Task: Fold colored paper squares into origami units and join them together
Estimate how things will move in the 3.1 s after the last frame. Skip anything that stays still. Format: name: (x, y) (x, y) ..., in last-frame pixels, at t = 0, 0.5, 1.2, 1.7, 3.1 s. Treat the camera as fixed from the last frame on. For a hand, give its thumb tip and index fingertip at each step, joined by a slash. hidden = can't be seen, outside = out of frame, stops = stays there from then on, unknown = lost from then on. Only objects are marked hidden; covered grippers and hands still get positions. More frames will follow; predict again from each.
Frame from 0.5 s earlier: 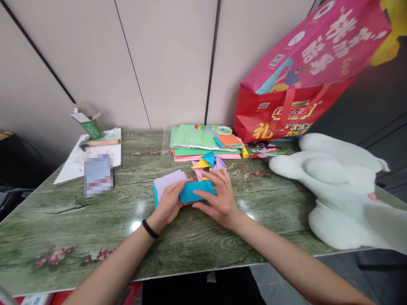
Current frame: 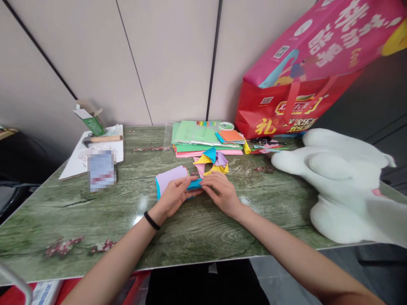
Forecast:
blue paper square: (196, 184) (199, 184) (199, 180) (198, 173) (205, 181)
left hand: (193, 178)/(199, 179) (198, 189)/(202, 183) (194, 180)/(198, 179) (192, 176)/(196, 176) (198, 187)/(197, 183)

